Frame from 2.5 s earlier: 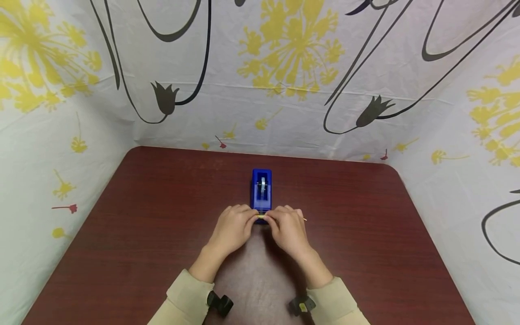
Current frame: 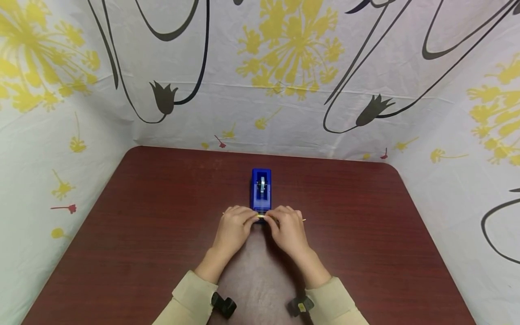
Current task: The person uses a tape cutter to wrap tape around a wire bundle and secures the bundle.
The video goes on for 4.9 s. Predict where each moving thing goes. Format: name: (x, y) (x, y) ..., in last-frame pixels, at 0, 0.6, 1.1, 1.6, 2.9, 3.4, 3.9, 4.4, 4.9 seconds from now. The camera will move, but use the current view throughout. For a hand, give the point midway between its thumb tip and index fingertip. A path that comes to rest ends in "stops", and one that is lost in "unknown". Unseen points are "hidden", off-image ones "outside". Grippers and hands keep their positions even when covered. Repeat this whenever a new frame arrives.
left hand: (263, 216) (261, 213) (262, 213) (262, 214) (268, 206) (268, 206) (268, 206) (264, 204) (262, 210)

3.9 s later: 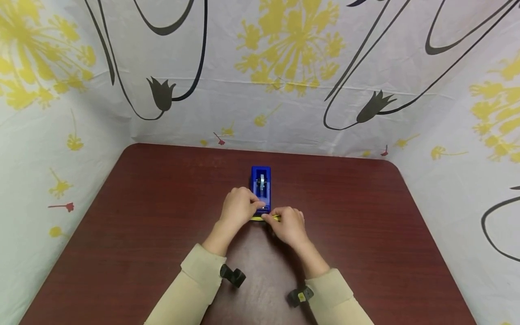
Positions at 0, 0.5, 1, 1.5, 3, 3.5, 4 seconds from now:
left hand: (268, 204) (263, 202) (262, 208) (264, 214) (264, 215) (263, 216) (260, 218)

